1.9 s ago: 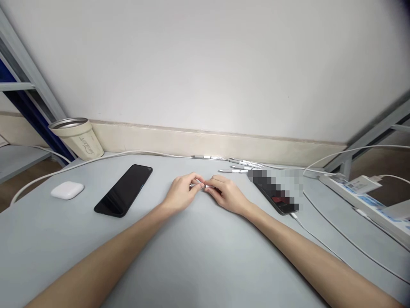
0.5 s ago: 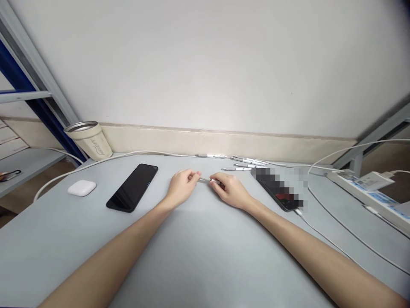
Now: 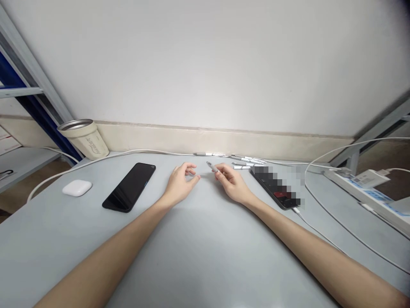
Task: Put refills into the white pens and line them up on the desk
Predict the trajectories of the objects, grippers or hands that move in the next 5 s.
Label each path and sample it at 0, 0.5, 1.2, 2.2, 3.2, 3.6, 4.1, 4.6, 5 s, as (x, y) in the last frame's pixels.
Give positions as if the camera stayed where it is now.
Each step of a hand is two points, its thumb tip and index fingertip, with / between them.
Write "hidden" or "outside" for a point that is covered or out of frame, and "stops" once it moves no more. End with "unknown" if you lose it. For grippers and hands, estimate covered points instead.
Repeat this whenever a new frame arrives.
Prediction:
white pen with grey grip: (216, 171) (208, 177) (207, 180) (209, 178) (208, 156) stops
white pen with grey grip: (245, 163) (245, 163) (245, 163) (245, 163) (240, 162) (217, 159) (223, 167) (210, 173) (209, 179)
left hand: (197, 177)/(196, 169) (198, 169)/(194, 184) (198, 176)/(200, 178) (202, 176)/(200, 182) (193, 179)/(195, 176) (193, 180)/(195, 177) (196, 180)/(198, 176) (197, 174)/(189, 160) (200, 178)/(199, 184)
right hand: (216, 174)/(213, 173) (211, 178)/(206, 176) (209, 181)/(207, 181) (214, 179)/(214, 187) (234, 169)/(234, 168) (215, 153)/(216, 160) (211, 164)/(225, 175) (210, 173)/(212, 178) (209, 179)/(213, 185)

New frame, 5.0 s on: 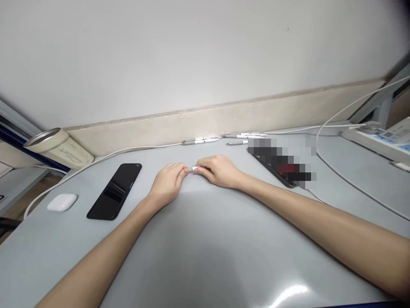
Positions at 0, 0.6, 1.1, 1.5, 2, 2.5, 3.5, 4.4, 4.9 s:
white pen with grey grip: (195, 169) (194, 168) (191, 168) (193, 170) (192, 169) (193, 166) (192, 167) (188, 165) (188, 167)
left hand: (186, 170)/(187, 176) (185, 171)/(187, 167) (185, 168)/(186, 173) (188, 171)/(187, 167) (186, 170)/(189, 173) (183, 166)/(186, 176) (183, 168)/(185, 170) (178, 166)/(183, 166) (183, 169)/(187, 169)
right hand: (196, 169)/(203, 175) (195, 167)/(200, 172) (195, 169)/(199, 172) (195, 169)/(199, 172) (194, 170)/(198, 172) (198, 167)/(193, 167) (197, 167)/(196, 170) (196, 166)/(196, 170) (194, 169)/(191, 169)

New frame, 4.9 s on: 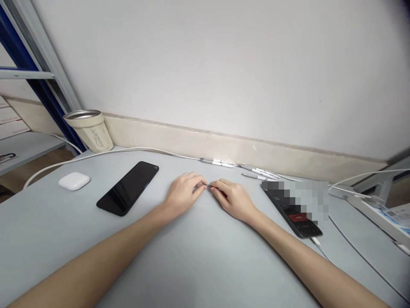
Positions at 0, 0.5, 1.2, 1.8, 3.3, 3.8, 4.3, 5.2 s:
left hand: (205, 186)/(207, 187) (200, 181)/(206, 177) (196, 182)/(201, 178) (201, 183)/(206, 183) (208, 187)/(211, 185) (208, 186)/(207, 184) stops

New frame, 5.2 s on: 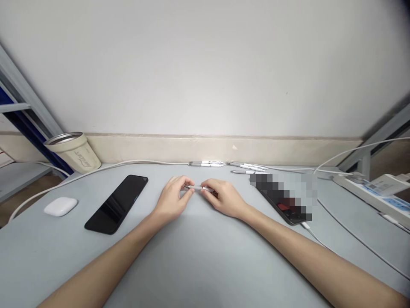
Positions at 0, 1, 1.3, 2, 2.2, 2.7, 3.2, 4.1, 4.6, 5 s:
white pen with grey grip: (201, 188) (214, 173) (217, 171) (198, 194) (198, 193) (200, 191) (199, 190) (202, 187) (210, 166) (210, 167)
left hand: (193, 189)/(193, 187) (192, 189)/(191, 181) (193, 189)/(192, 183) (193, 184)/(185, 199) (192, 185)/(182, 199) (192, 184)/(188, 199) (191, 183)/(186, 198) (191, 187)/(190, 181) (190, 193)/(190, 187) (190, 194)/(191, 191)
right hand: (204, 191)/(201, 191) (215, 174)/(211, 178) (218, 173)/(214, 174) (202, 193)/(196, 192) (201, 195)/(197, 195) (202, 193)/(200, 191) (202, 191)/(200, 191) (206, 188)/(205, 190) (212, 167)/(213, 164) (240, 173)/(237, 174)

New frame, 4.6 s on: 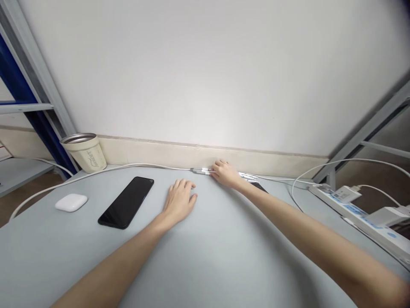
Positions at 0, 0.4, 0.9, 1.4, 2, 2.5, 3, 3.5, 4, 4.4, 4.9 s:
white pen with grey grip: (240, 178) (238, 177) (219, 178) (228, 184) (213, 182) (209, 189) stops
left hand: (194, 194)/(195, 189) (194, 195)/(195, 192) (194, 195)/(194, 194) (195, 194)/(195, 194) (198, 191)/(194, 177) (201, 192)/(200, 194) (200, 192)/(200, 193) (200, 191)/(199, 196) (200, 191)/(198, 192) (200, 192)/(200, 191) (199, 190)/(197, 198)
right hand: (212, 173)/(213, 171) (235, 180)/(233, 180) (217, 164)/(222, 173) (213, 172)/(228, 185) (205, 188)/(213, 194) (205, 194)/(206, 199) (206, 193)/(206, 197) stops

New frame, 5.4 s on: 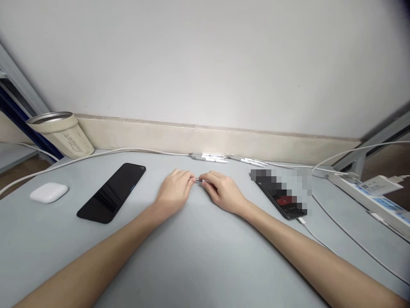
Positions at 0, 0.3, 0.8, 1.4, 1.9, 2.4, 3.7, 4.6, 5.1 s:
left hand: (192, 178)/(193, 185) (196, 181)/(196, 184) (191, 176)/(191, 178) (193, 180)/(194, 183) (188, 173)/(190, 174) (186, 174)/(191, 175) (190, 177)/(196, 176) (194, 181)/(198, 178) (195, 181)/(196, 182)

